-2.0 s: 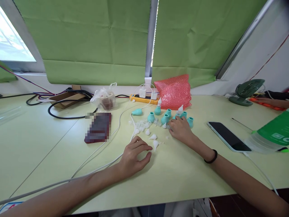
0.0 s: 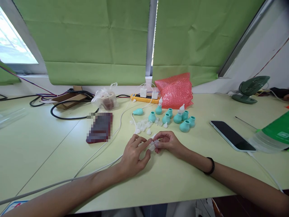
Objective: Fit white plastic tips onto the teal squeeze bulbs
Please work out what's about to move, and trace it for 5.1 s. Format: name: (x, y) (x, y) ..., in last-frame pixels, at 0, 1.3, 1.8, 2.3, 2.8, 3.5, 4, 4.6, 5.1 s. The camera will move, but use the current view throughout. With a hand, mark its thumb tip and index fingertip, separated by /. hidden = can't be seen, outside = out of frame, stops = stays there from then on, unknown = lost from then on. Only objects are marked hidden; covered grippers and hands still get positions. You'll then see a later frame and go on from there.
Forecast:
teal squeeze bulb: (166, 119) (166, 119) (166, 119) (166, 119) (166, 119) (168, 116) (155, 132) (161, 138) (161, 144)
clear plastic tube: (153, 146) (153, 146) (153, 147) (150, 149) (150, 151) (153, 148) (147, 141) (150, 144) (149, 142)
left hand: (149, 150)/(154, 140) (152, 150)/(153, 144) (152, 152)/(154, 146) (152, 149)/(150, 153) (150, 154)/(148, 155) (152, 153)/(152, 147) (148, 146)/(147, 140) (149, 148)/(150, 145) (149, 146)/(149, 142)
right hand: (155, 145)/(154, 141) (156, 146)/(156, 142) (156, 149)/(158, 144) (155, 153)/(155, 152) (159, 141)/(159, 126) (170, 119)/(166, 115) (159, 136)/(159, 125) (156, 141)/(156, 130) (156, 146)/(152, 138)

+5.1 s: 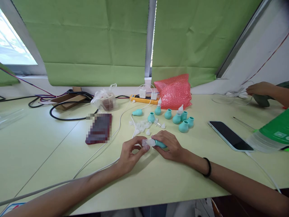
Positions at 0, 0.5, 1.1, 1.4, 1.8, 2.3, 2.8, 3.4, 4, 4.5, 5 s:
teal squeeze bulb: (160, 144) (163, 149) (163, 149) (163, 148) (162, 148) (162, 149) (167, 140) (163, 144) (162, 148) stops
clear plastic tube: (149, 143) (150, 146) (151, 151) (153, 153) (152, 153) (153, 153) (158, 135) (153, 142) (153, 145) (153, 148) (153, 144)
white plastic tip: hidden hidden hidden (138, 143) (138, 143) (138, 143) (138, 143) (145, 139) (147, 144) (148, 147) (147, 142)
left hand: (148, 147)/(148, 143) (151, 149)/(150, 146) (151, 156)/(152, 151) (151, 158)/(156, 150) (150, 158)/(156, 149) (150, 157)/(155, 151) (143, 144)/(147, 136) (146, 143)/(147, 137) (150, 148)/(147, 145) (152, 153)/(148, 152) (147, 139)/(150, 141)
right hand: (155, 146)/(151, 139) (156, 150)/(153, 143) (156, 154)/(154, 149) (156, 159)/(153, 152) (156, 160)/(154, 152) (155, 161)/(154, 154) (158, 139)/(158, 142) (156, 146)/(154, 143) (155, 150)/(153, 145) (155, 153)/(154, 150) (154, 146)/(153, 146)

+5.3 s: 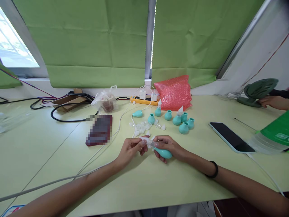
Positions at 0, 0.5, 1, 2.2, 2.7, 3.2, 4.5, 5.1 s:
teal squeeze bulb: (163, 153) (165, 143) (172, 121) (170, 124) stops
clear plastic tube: (153, 144) (156, 138) (173, 116) stops
clear plastic tube: (158, 125) (158, 125) (158, 125) (158, 125) (158, 126) (158, 133) (150, 153) (150, 153)
white plastic tip: (147, 141) (151, 134) (173, 112) stops
left hand: (147, 141)/(149, 150) (147, 145)/(152, 141) (149, 150)/(154, 147) (147, 150)/(152, 151) (148, 151)/(152, 152) (148, 149)/(152, 150) (149, 156)/(153, 151) (149, 155)/(152, 151)
right hand: (154, 144)/(154, 147) (157, 141)/(156, 138) (171, 118)/(174, 111) (160, 132)/(156, 132) (160, 133)/(156, 132) (159, 136)/(155, 132) (164, 144)/(164, 144) (163, 149)/(157, 145)

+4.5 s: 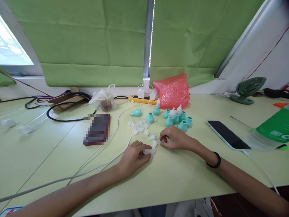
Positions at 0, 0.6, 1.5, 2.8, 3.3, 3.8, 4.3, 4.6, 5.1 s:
white plastic tip: (155, 143) (156, 145) hidden (163, 134) stops
right hand: (163, 143)/(162, 143) (161, 147)/(155, 144) (155, 141)/(155, 142) (154, 152)/(151, 150) (153, 153)/(151, 151) (154, 154)/(149, 151) (153, 153)/(149, 152) (156, 149)/(151, 150) (155, 151)/(153, 152)

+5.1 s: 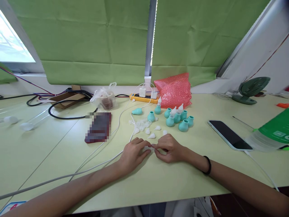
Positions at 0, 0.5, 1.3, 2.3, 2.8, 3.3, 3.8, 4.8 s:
teal squeeze bulb: (151, 117) (151, 117) (151, 117) (151, 116) (160, 137) (158, 167) (163, 146) (162, 151)
clear plastic tube: (149, 148) (149, 149) (149, 150) (144, 139) (143, 140) (146, 140) (149, 146) (151, 153)
white plastic tip: (152, 136) (152, 136) (152, 136) (153, 137) (152, 141) (151, 144) hidden hidden
left hand: (149, 150)/(151, 148) (149, 150)/(152, 148) (150, 153)/(151, 148) (143, 143)/(148, 134) (144, 143)/(145, 133) (145, 142)/(143, 140) (151, 151)/(153, 144) (152, 157)/(153, 156)
right hand: (156, 150)/(154, 151) (156, 149)/(154, 150) (160, 133)/(156, 128) (150, 119)/(148, 107) (157, 141)/(154, 131) (157, 169)/(148, 162) (158, 149)/(155, 144) (159, 154)/(155, 153)

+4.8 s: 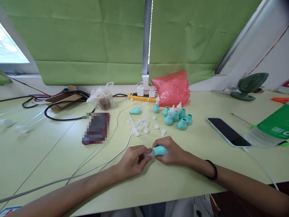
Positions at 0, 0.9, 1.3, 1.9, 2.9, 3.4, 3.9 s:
teal squeeze bulb: (160, 151) (161, 153) (159, 147) (143, 147) (139, 150) (138, 149) (139, 152)
clear plastic tube: (149, 153) (151, 157) (146, 144) (139, 137) (148, 145) stops
white plastic tip: (163, 133) (163, 133) (163, 133) (163, 133) (155, 133) (153, 141) (152, 143)
left hand: (150, 157)/(151, 156) (149, 161)/(157, 160) (148, 147)/(146, 142) (139, 140)/(142, 136) (149, 149)/(149, 145) stops
right hand: (157, 154)/(154, 153) (158, 162)/(156, 159) (152, 152)/(151, 147) (164, 129)/(160, 126) (158, 135)/(157, 132) (156, 142)/(154, 138) (155, 144)/(154, 141)

